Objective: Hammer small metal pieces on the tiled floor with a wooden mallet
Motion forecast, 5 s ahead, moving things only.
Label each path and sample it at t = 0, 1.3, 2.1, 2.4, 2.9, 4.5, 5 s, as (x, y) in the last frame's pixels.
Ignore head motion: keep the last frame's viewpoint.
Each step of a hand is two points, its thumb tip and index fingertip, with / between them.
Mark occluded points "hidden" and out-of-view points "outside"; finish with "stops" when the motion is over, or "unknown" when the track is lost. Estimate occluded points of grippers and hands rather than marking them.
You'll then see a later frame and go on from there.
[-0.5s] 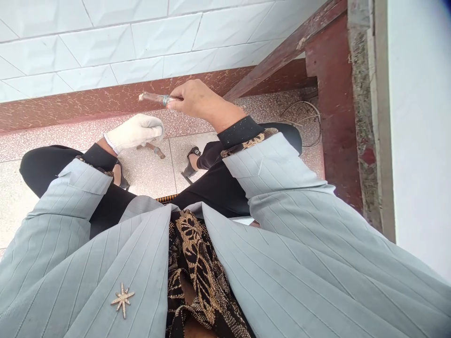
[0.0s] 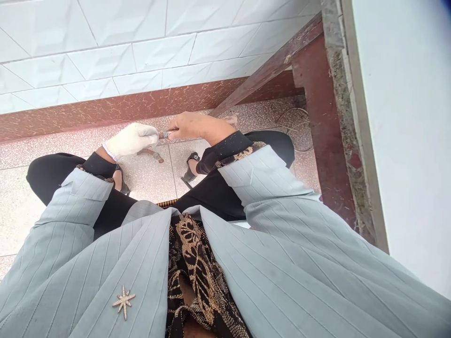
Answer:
wooden stick wrapped with wire: (166, 135) (162, 162) (169, 117) (175, 95) (163, 133) (165, 129) (177, 108)
small coil of metal wire: (152, 139) (149, 145) (155, 144) (157, 143) hidden (157, 139) (154, 127)
short curved wooden piece: (152, 153) hidden hidden (167, 150) (163, 156) (161, 157) (163, 153)
right hand: (171, 137)/(173, 140) (168, 159)/(177, 161) (168, 124)/(178, 131) (173, 102)/(180, 111) (167, 138)/(179, 145) (171, 136)/(179, 143) (179, 110)/(172, 118)

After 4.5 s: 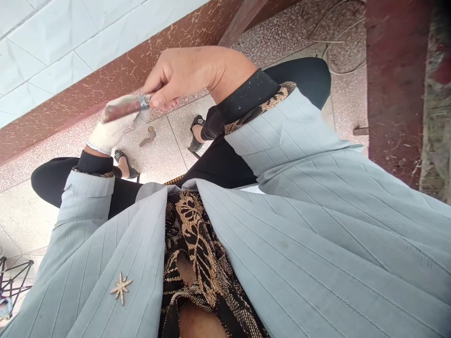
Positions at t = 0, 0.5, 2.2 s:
wooden stick wrapped with wire: (143, 101) (140, 66) (144, 87)
small coil of metal wire: (141, 115) (133, 102) (136, 109)
short curved wooden piece: (151, 136) (152, 130) (161, 122)
left hand: (145, 111)/(141, 116) (142, 95)/(138, 113) (141, 101)/(141, 113)
right hand: (153, 107)/(164, 113) (138, 68)/(143, 83) (149, 100)/(159, 106)

